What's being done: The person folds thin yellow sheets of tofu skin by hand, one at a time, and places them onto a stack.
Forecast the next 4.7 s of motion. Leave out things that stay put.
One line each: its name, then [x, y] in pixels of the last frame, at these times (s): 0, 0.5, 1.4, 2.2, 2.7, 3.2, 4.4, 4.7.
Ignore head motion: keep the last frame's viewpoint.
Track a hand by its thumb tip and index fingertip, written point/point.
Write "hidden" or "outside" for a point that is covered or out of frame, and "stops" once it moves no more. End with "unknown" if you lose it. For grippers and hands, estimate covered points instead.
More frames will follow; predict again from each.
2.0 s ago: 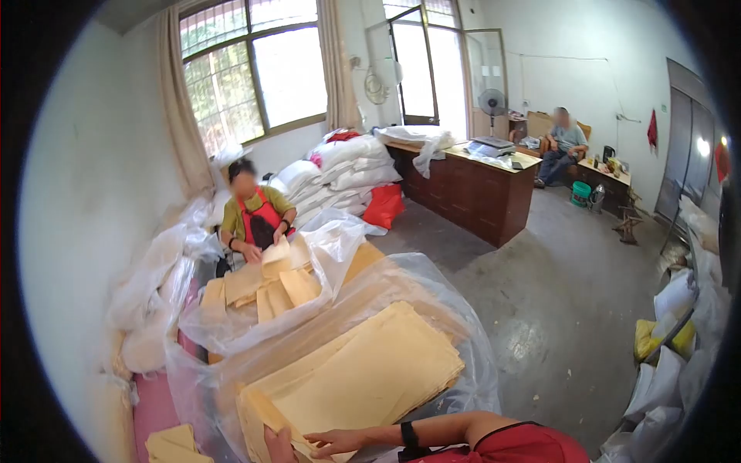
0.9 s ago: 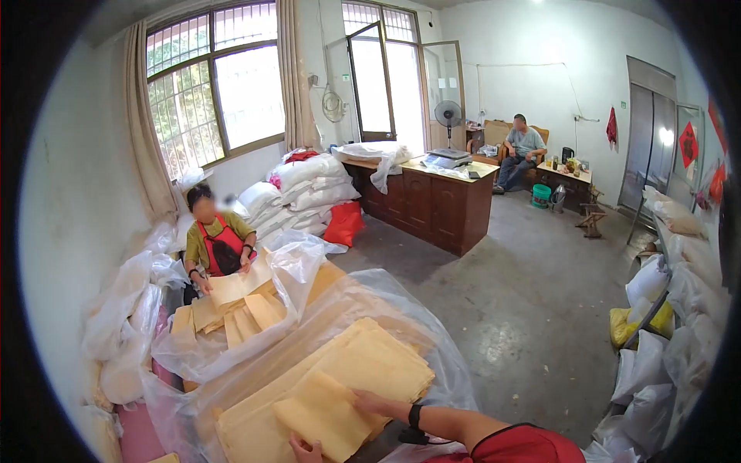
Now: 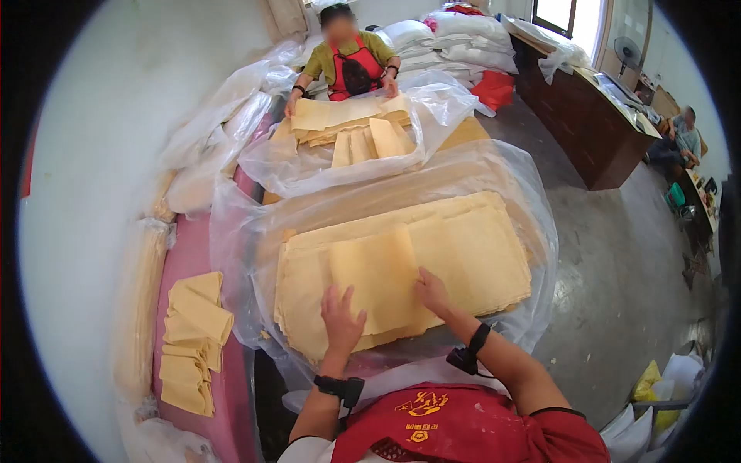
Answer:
yellow tofu skin sheet: [374, 281] [378, 280] [379, 279] [392, 278] [385, 280] [370, 275] [390, 298] [386, 312]
left hand: [361, 312]/[350, 288] [398, 329]/[389, 300] [422, 307]/[428, 287] [403, 328]/[411, 310] [403, 342]/[405, 319] [356, 289]/[360, 284] [380, 304]/[382, 287] [387, 305]/[382, 287]
right hand: [416, 283]/[412, 272] [422, 284]/[426, 259] [416, 331]/[417, 332] [448, 278]/[455, 273] [431, 311]/[427, 312] [396, 315]/[380, 287] [413, 275]/[424, 270] [397, 307]/[396, 282]

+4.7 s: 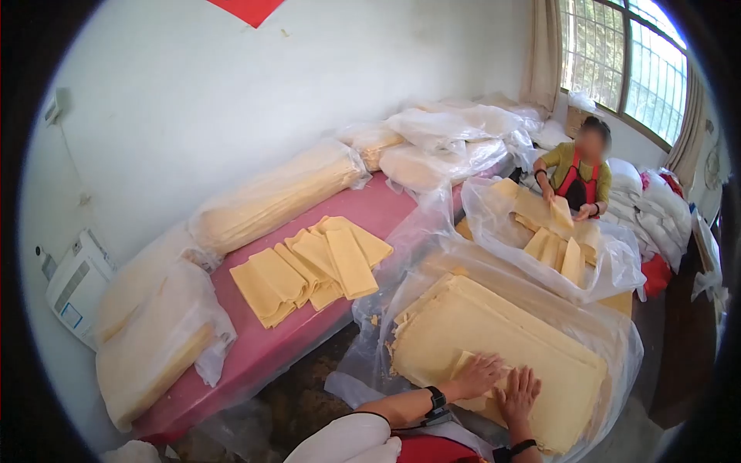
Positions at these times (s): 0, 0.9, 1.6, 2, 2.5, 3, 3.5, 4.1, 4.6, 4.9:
yellow tofu skin sheet: [486, 388] [329, 255] [302, 235] [287, 258] stops
left hand: [494, 383]/[502, 369] [347, 275]/[334, 272] [309, 254]/[301, 243] [407, 341]/[403, 319] [406, 355]/[406, 355] [440, 349]/[452, 352] [434, 343]/[445, 343] [446, 337]/[452, 335] [504, 381]/[514, 359] [496, 403]/[512, 384]
right hand: [498, 390]/[513, 373] [514, 394]/[526, 379] [516, 394]/[527, 379] [479, 404]/[491, 381] [483, 407]/[489, 388] [485, 401]/[491, 388] [533, 410]/[524, 404] [496, 393]/[501, 375] [475, 403]/[475, 389] [515, 401]/[524, 386]

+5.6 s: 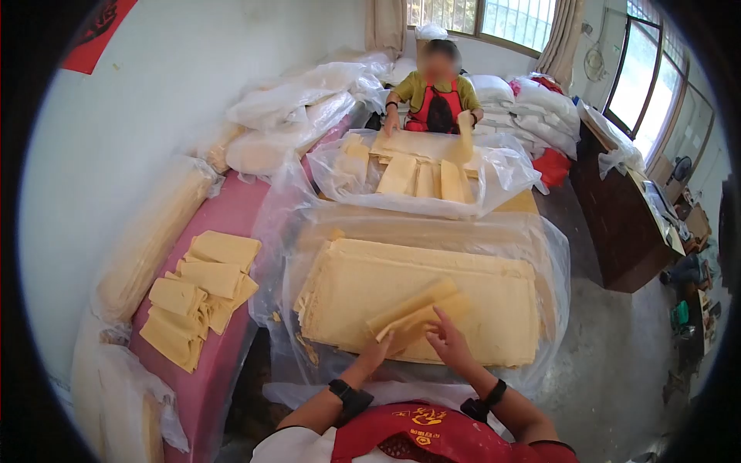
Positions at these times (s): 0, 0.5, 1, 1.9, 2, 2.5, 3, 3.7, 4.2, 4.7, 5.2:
yellow tofu skin sheet: [419, 317] [405, 326] [407, 322] [213, 253] stops
yellow tofu skin sheet: hidden hidden hidden [420, 307] [421, 308] [416, 309] [409, 289] [434, 313] [469, 300] [439, 317] [429, 326]
left hand: [400, 342]/[401, 330] [384, 323]/[382, 313] [378, 323]/[379, 314] [317, 318]/[306, 311] [317, 317]/[308, 312] [316, 322]/[309, 322] [351, 322]/[345, 309] [410, 302]/[411, 281] [458, 287]/[458, 274] [375, 314]/[377, 306] [343, 316]/[347, 310]
right hand: [430, 334]/[432, 313] [410, 324]/[412, 302] [438, 314]/[442, 293] [413, 349]/[412, 326] [413, 349]/[412, 326] [369, 347]/[369, 330] [413, 305]/[407, 305] [440, 345]/[430, 348] [436, 334]/[441, 317] [487, 338]/[492, 323] [504, 322]/[509, 314]

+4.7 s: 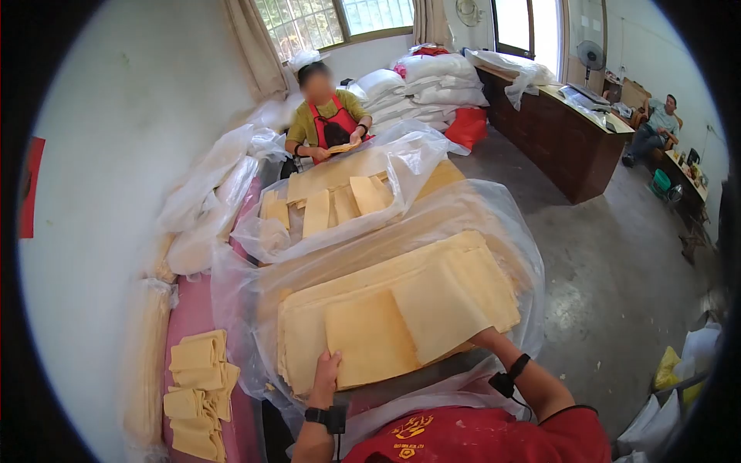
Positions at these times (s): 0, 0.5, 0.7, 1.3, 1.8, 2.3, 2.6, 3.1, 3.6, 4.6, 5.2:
yellow tofu skin sheet: [399, 326] [396, 337] [393, 337] [387, 328] [381, 329] [377, 325] [356, 335] [353, 340] [360, 333] [364, 348] [194, 364]
left hand: [339, 350]/[340, 342] [316, 363]/[319, 355] [311, 367]/[313, 358] [319, 357]/[322, 351] [355, 357]/[357, 352] [351, 349]/[343, 334] [354, 376]/[354, 366] [352, 354]/[350, 341] [353, 335]/[343, 317] [335, 355]/[334, 347] [253, 378]/[241, 375]
right hand: [457, 323]/[456, 307] [465, 301]/[468, 290] [466, 285]/[468, 272] [460, 300]/[463, 301] [376, 338]/[374, 322] [370, 374]/[365, 363] [399, 380]/[389, 364] [390, 330]/[394, 328] [380, 315]/[384, 312] [379, 315]/[373, 306] [385, 335]/[377, 324]

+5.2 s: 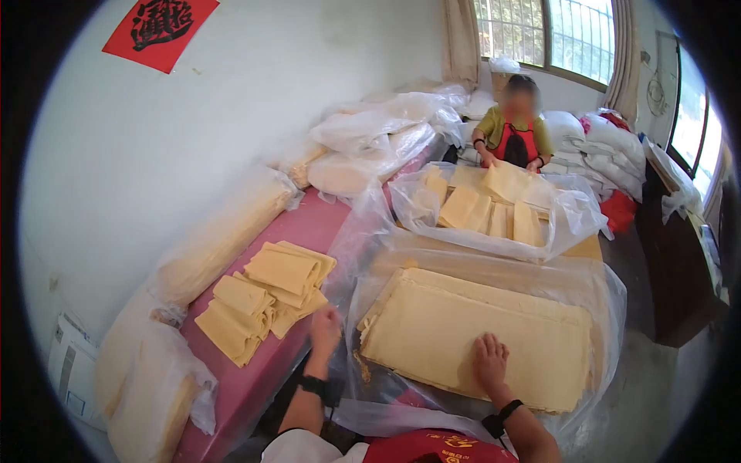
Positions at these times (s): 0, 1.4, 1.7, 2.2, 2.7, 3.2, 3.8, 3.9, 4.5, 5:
yellow tofu skin sheet: [475, 338] [505, 307] [486, 336] [520, 315] [495, 363] [507, 346] [498, 349] [503, 347] [510, 351] [482, 343]
left hand: [338, 319]/[329, 309] [415, 345]/[412, 327] [426, 348]/[439, 346] [467, 276]/[482, 269] [398, 337]/[406, 332] [408, 341]/[419, 337] [458, 346]/[457, 334] [483, 362]/[489, 340] [495, 395]/[514, 374] [450, 358]/[455, 353]
right hand: [480, 355]/[482, 342] [531, 303]/[524, 294] [428, 371]/[431, 355] [520, 364]/[532, 351] [515, 424]/[520, 411] [575, 375]/[578, 366] [469, 389]/[471, 364] [473, 392]/[477, 368] [517, 371]/[522, 359] [474, 361]/[482, 337]

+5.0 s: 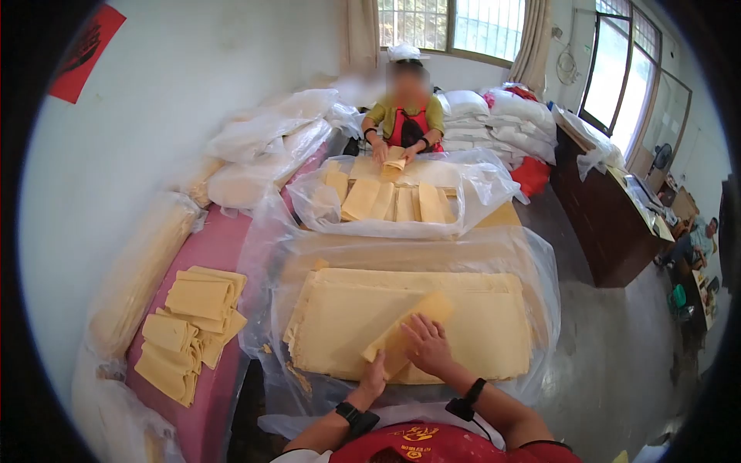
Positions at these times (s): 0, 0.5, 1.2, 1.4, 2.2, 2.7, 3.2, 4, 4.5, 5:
yellow tofu skin sheet: [408, 332] [397, 339] [197, 303] stops
yellow tofu skin sheet: hidden hidden [400, 333] [400, 333] [411, 332] [412, 331] [407, 332] [407, 298] [419, 334] [422, 332]
left hand: [382, 351]/[386, 345] [378, 350]/[375, 337] [257, 329]/[257, 325] [311, 348]/[301, 339] [310, 362]/[306, 360] [312, 351]/[311, 353] [304, 336]/[307, 333] [344, 345]/[333, 321] [386, 351]/[375, 342] [400, 330]/[399, 321]
right hand: [405, 350]/[407, 326] [406, 326]/[412, 304] [414, 352]/[413, 333] [397, 367]/[394, 346] [397, 366]/[392, 346] [396, 367]/[393, 346] [368, 375]/[372, 351] [435, 305]/[428, 307] [416, 381]/[414, 384] [427, 342]/[429, 336]

